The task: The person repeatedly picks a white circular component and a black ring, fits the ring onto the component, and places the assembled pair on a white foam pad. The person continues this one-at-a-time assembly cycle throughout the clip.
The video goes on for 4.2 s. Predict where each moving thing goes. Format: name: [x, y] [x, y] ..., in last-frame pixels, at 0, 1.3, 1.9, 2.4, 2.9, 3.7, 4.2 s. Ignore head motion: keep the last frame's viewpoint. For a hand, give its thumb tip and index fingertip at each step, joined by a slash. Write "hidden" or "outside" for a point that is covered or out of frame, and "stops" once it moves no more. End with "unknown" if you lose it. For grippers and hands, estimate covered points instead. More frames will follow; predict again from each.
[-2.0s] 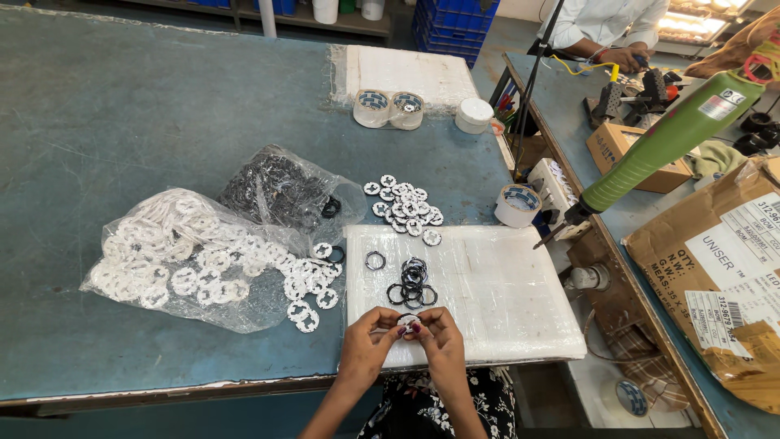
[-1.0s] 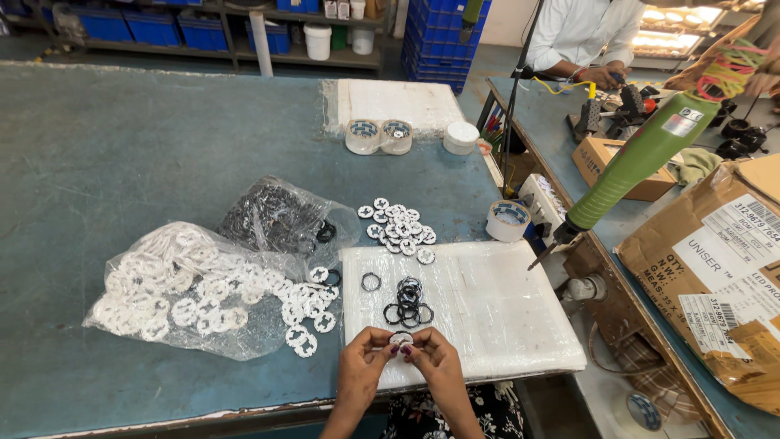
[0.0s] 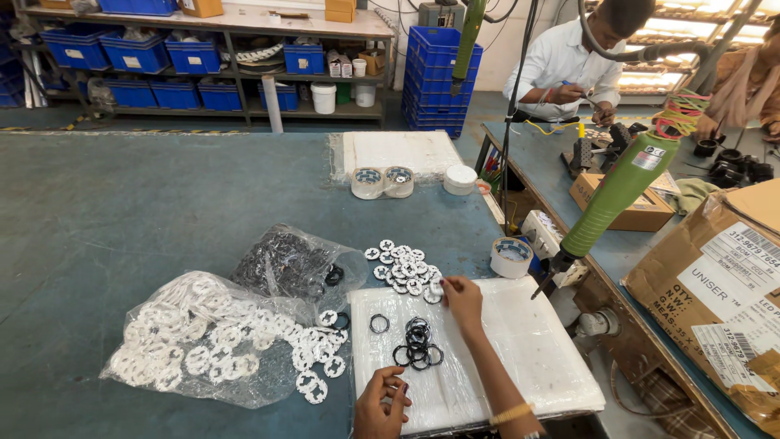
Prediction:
white slotted plastic disc: [334, 366] [334, 366] [321, 358] [377, 397] [373, 423] [381, 429] [396, 437]
black plastic ring: hidden [416, 327] [270, 419] [322, 405] [357, 416] [372, 423] [392, 431]
black plastic ring: [402, 355] [392, 365] [373, 359] stops
left hand: [403, 388]/[401, 372] [384, 371]/[381, 356] [264, 416]/[273, 402] [290, 392]/[331, 384] [333, 401]/[369, 393] [370, 418]/[383, 400] [386, 427]/[400, 409]
right hand: [442, 278]/[441, 280] [427, 337]/[422, 331] [310, 373]/[321, 347] [367, 414]/[371, 382] outside/[364, 397] [383, 429]/[382, 407] [398, 429]/[397, 425]

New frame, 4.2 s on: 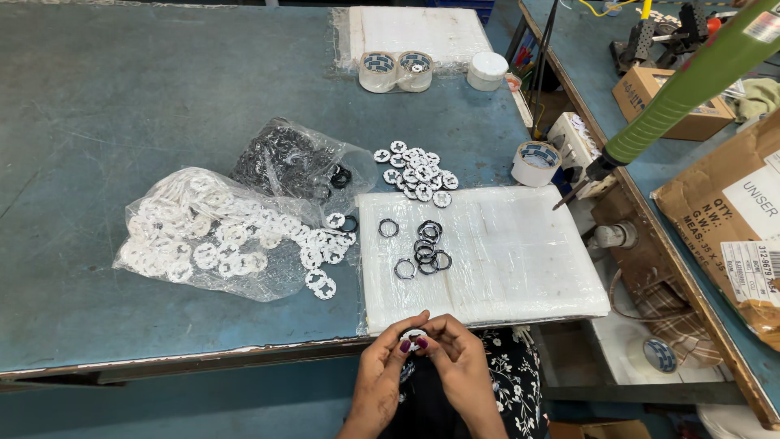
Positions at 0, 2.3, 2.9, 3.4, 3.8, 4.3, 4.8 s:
white slotted plastic disc: [414, 340] hidden [430, 194] hidden hidden hidden hidden
black plastic ring: [414, 340] hidden [430, 194] hidden hidden hidden hidden
white slotted plastic disc: [324, 288] [324, 288] [324, 288] [324, 288] [320, 282] [394, 297] [449, 303]
black plastic ring: [405, 268] [405, 268] [405, 268] [405, 268] [405, 268] [405, 268] [397, 285]
left hand: [410, 338]/[423, 321] [421, 317]/[419, 308] [397, 285]/[390, 271] [360, 284]/[346, 270] [327, 294]/[306, 279] [386, 317]/[378, 285] [407, 296]/[393, 272]
right hand: [421, 338]/[419, 334] [410, 332]/[410, 330] [425, 186]/[428, 181] [439, 231]/[435, 225] [419, 289]/[414, 279] [412, 302]/[408, 285] [457, 308]/[454, 296]

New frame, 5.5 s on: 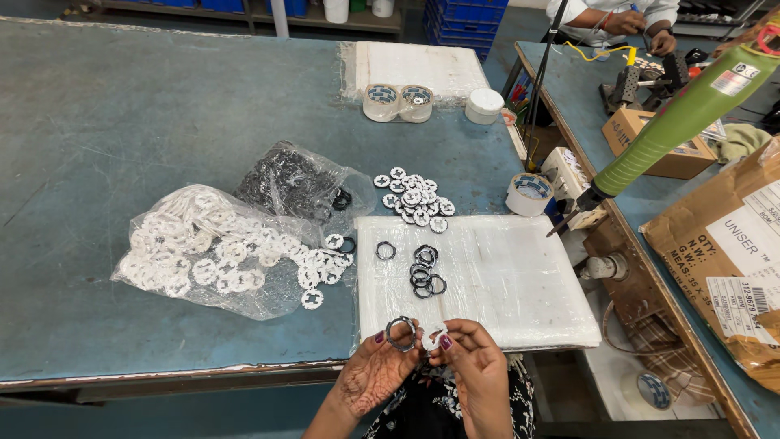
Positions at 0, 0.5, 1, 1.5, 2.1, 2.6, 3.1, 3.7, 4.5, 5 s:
white slotted plastic disc: [434, 337] [437, 340] [431, 331] [426, 364] [424, 341] [420, 341] [411, 337] stops
black plastic ring: [401, 333] [407, 326] [427, 332] [425, 363] [420, 337] [417, 338] [408, 335] stops
left hand: [383, 333]/[411, 327] [401, 338]/[410, 311] [411, 345]/[416, 330] [407, 356]/[417, 359] [403, 345]/[410, 340] [402, 345]/[410, 342] [393, 342]/[401, 338] stops
right hand: [447, 340]/[444, 325] [453, 343]/[443, 332] [441, 330]/[438, 326] [426, 357]/[429, 355] [438, 341]/[434, 338] [432, 340]/[429, 335] [422, 334]/[418, 327] [417, 336]/[418, 328] [418, 343]/[426, 328] [416, 339]/[418, 334]

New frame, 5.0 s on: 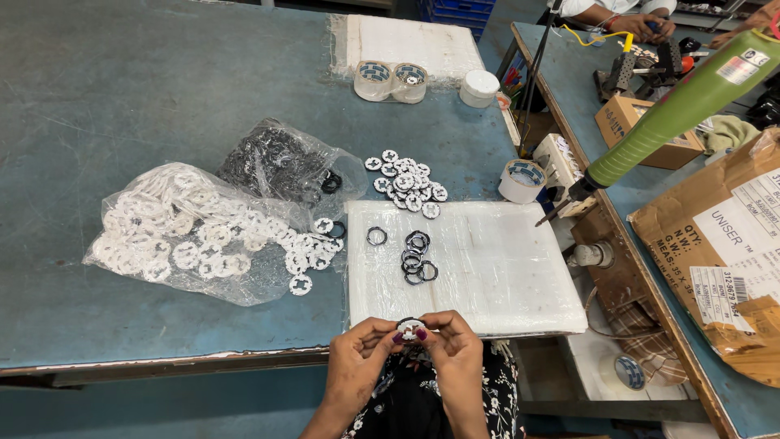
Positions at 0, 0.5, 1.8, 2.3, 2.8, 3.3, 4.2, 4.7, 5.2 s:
white slotted plastic disc: [411, 330] [411, 335] [418, 352] [418, 328] [440, 204] hidden hidden hidden hidden
black plastic ring: [411, 328] [411, 335] [418, 352] [418, 328] [440, 204] hidden hidden hidden hidden
black plastic ring: [377, 237] [377, 237] [377, 237] [377, 237] [377, 237] [377, 232] [321, 305] [329, 302] [355, 303]
white slotted plastic disc: hidden hidden hidden [335, 242] [335, 242] [335, 242] [333, 252] [337, 251] [395, 300]
left hand: [395, 335]/[401, 328] [404, 335]/[407, 326] [398, 361]/[409, 348] [410, 330]/[408, 323] [393, 273]/[385, 257] [378, 272]/[369, 253] [319, 303]/[322, 290] [321, 302]/[326, 288] [346, 300]/[355, 289]
right hand: [418, 329]/[420, 323] [421, 337]/[420, 330] [428, 352]/[427, 349] [424, 329]/[428, 325] [434, 201]/[441, 202] [372, 241]/[375, 224] [343, 263]/[343, 249] [338, 258]/[338, 247] [409, 301]/[402, 303]

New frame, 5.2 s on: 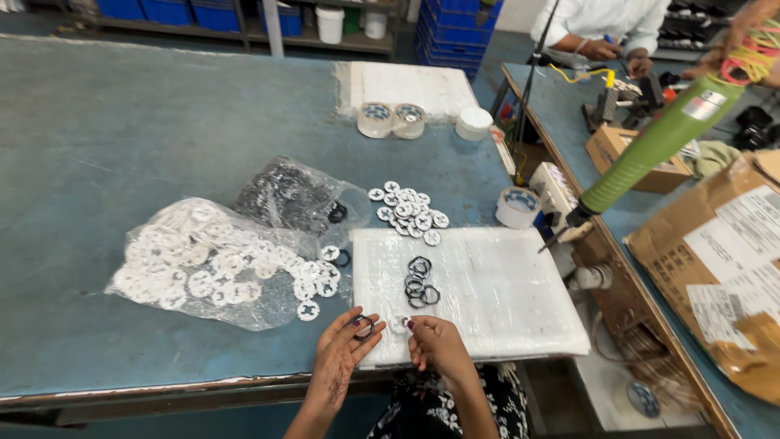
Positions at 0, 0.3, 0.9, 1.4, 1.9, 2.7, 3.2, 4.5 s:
black plastic ring: [362, 327] [371, 329] [375, 326] [375, 327] [373, 323] [386, 327] [387, 332] [390, 333]
left hand: [354, 323]/[362, 313] [363, 321]/[373, 313] [357, 314]/[376, 313] [362, 317]/[376, 311] [365, 319]/[373, 307] [369, 321]/[389, 324] [373, 328]/[392, 317] [381, 327]/[398, 317]
right hand: [413, 323]/[406, 326] [421, 337]/[422, 310] [409, 338]/[412, 307] [409, 335]/[412, 310] [393, 337]/[392, 318] [395, 341]/[395, 314] [389, 348]/[390, 318] [391, 348]/[398, 326]

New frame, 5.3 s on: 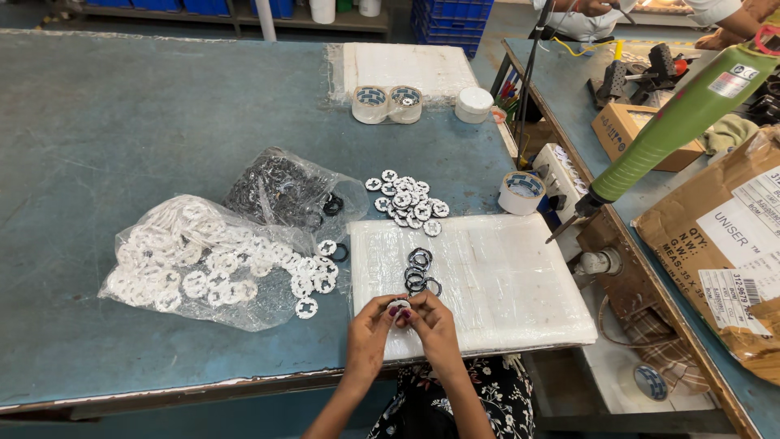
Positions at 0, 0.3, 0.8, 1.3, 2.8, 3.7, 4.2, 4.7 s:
black plastic ring: [399, 309] [401, 307] [398, 309] [398, 311] [391, 310] [425, 226] hidden hidden
white slotted plastic disc: [399, 309] [401, 307] [398, 309] [398, 311] [391, 310] [425, 226] hidden hidden
black plastic ring: hidden hidden hidden hidden hidden hidden [429, 262] [395, 308]
left hand: [395, 310]/[401, 300] [396, 312]/[394, 306] [396, 309]/[396, 303] [397, 312]/[398, 307] [385, 313]/[386, 310] [381, 314]/[387, 295] [374, 318]/[380, 303] [318, 311]/[298, 298]
right hand: [405, 311]/[403, 308] [407, 308]/[405, 307] [403, 310]/[401, 308] [404, 315]/[406, 312] [400, 309]/[396, 307] [425, 238]/[416, 224] [427, 260]/[432, 256] [403, 317]/[404, 311]

